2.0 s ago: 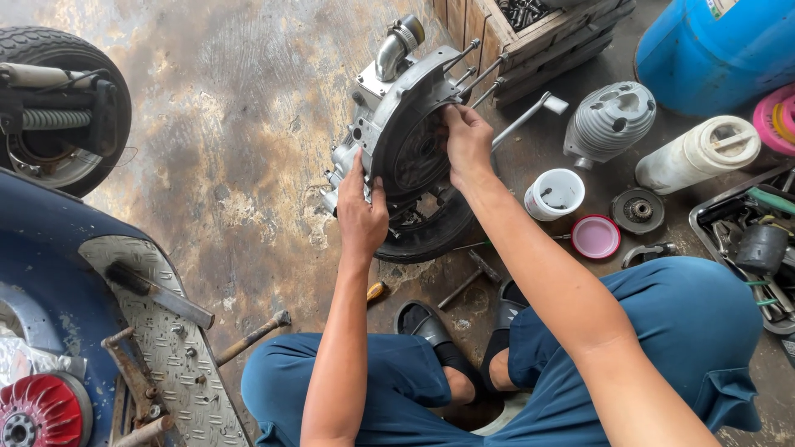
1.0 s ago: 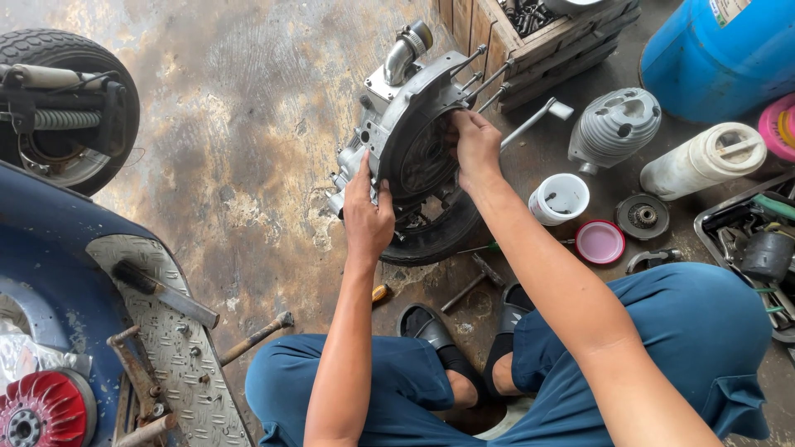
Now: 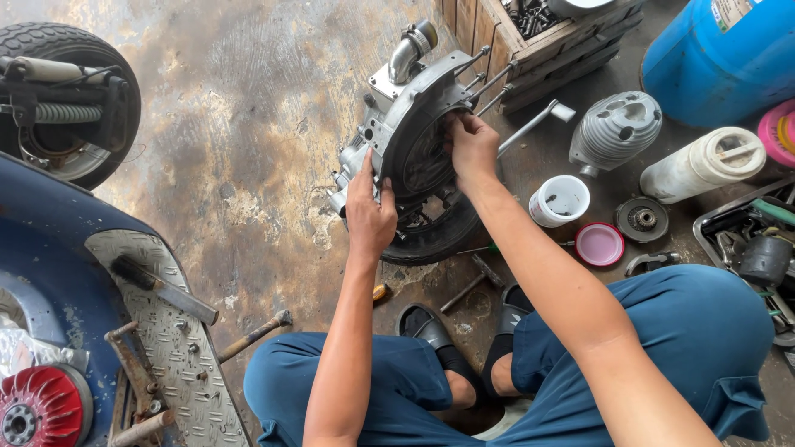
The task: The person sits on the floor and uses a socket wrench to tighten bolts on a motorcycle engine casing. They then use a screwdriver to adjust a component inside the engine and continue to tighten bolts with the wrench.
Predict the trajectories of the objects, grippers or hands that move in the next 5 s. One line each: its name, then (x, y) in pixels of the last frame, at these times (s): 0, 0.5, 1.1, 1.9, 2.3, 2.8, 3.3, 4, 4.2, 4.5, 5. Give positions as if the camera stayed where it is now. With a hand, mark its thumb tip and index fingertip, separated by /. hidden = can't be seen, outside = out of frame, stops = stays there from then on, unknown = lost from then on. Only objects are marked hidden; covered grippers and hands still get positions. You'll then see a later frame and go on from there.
right hand: (451, 116)/(449, 119) (441, 130)/(446, 122) (467, 152)/(467, 147) (465, 130)/(452, 124) (446, 111)/(443, 111) (449, 111)/(447, 117) (444, 109)/(444, 114) (447, 111)/(444, 121) stops

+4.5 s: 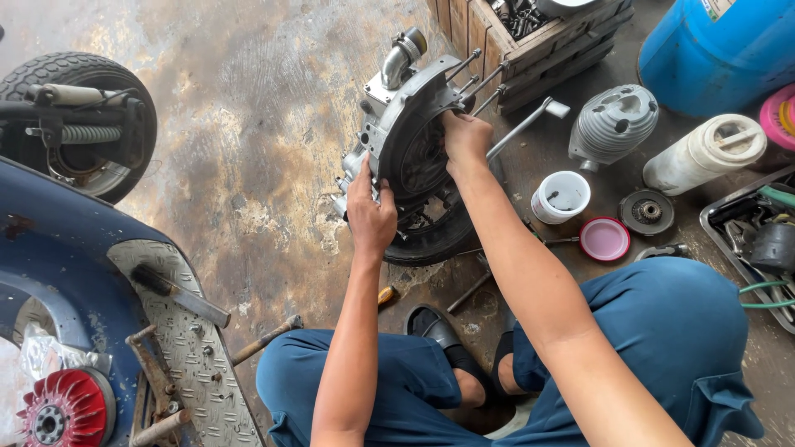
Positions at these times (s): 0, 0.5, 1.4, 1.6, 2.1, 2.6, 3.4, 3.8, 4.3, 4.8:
right hand: (445, 112)/(442, 121) (448, 114)/(447, 121) (446, 117)/(442, 124) (445, 118)/(437, 128) (446, 119)/(438, 127) (463, 123)/(455, 128) (445, 114)/(445, 116) (445, 112)/(443, 118) (475, 127)/(478, 104) (462, 123)/(459, 117)

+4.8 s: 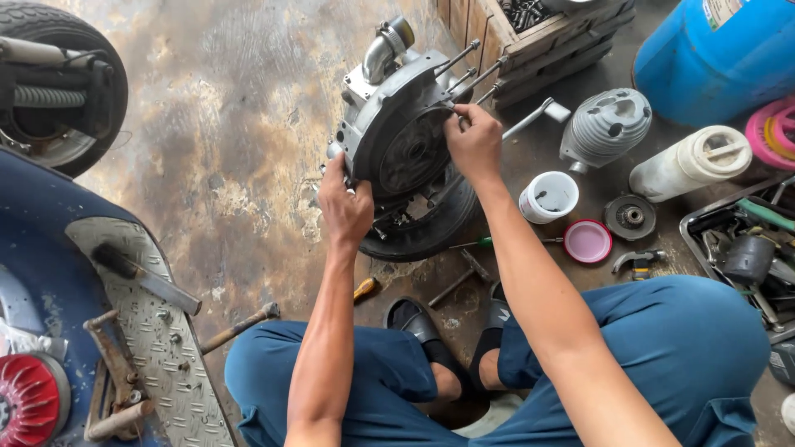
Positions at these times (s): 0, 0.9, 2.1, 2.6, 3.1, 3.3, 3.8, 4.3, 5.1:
green-handled screwdriver: (483, 242) (483, 242) (483, 242) (483, 242) (483, 242) (489, 236) (498, 257) (504, 186) (498, 168)
left hand: (359, 180)/(353, 155) (350, 168)/(345, 137) (404, 204)/(402, 189) (412, 195)/(421, 187) (408, 184)/(417, 174) (394, 181)/(403, 171) (407, 190)/(418, 182) (454, 181)/(449, 152) (471, 188)/(456, 146)
right hand: (452, 118)/(449, 111) (432, 131)/(434, 110) (471, 187)/(463, 198) (561, 183)/(555, 187) (520, 209)/(517, 209) (503, 230)/(499, 215) (519, 260)/(520, 250) (512, 215)/(510, 194) (503, 193)/(502, 161)

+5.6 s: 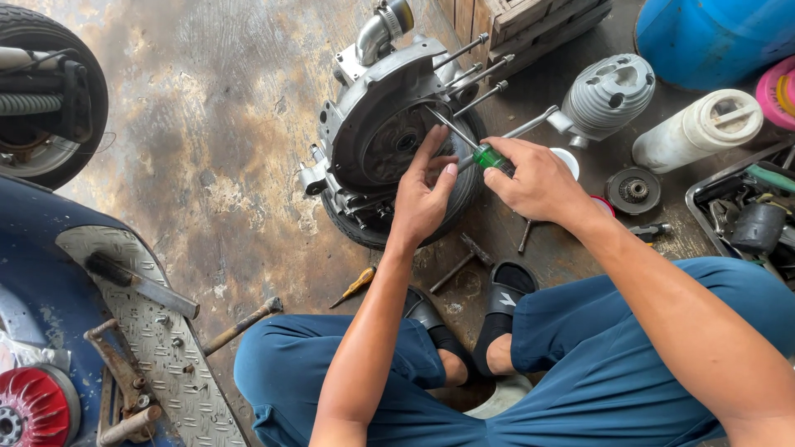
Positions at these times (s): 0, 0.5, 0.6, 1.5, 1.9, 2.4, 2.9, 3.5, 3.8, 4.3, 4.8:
right hand: (487, 173)/(484, 141) (487, 173)/(487, 140) (488, 174)/(486, 143) (483, 171)/(484, 139) (482, 173)/(485, 141) (480, 182)/(480, 147) (483, 182)/(484, 154) (482, 178)/(485, 150) (481, 179)/(485, 151) (483, 181)/(488, 151) (477, 187)/(482, 156)

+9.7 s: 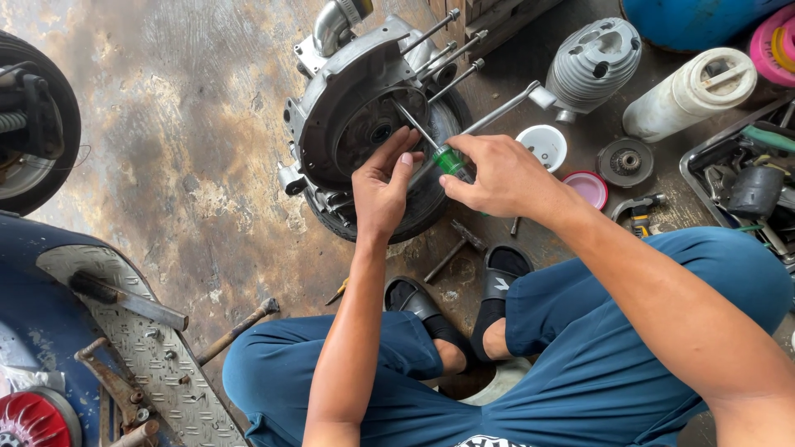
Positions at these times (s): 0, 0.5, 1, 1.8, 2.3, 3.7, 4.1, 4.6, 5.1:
green-handled screwdriver: (439, 150) (436, 152) (438, 150) (435, 158) (379, 157) (350, 145) (349, 143) (375, 142) (449, 200)
left hand: (409, 157)/(406, 128) (405, 159)/(403, 131) (408, 158)/(407, 130) (409, 151)/(400, 133) (378, 164)/(395, 156) (347, 154)/(363, 141) (349, 151)/(362, 138) (371, 150)/(388, 139) (448, 209)/(456, 203)
right hand: (438, 183)/(449, 150) (434, 184)/(447, 151) (438, 184)/(450, 152) (441, 196)/(453, 158) (401, 105)/(396, 106) (399, 95)/(399, 99) (404, 96)/(403, 102) (504, 119)/(504, 128) (563, 155)/(560, 149)

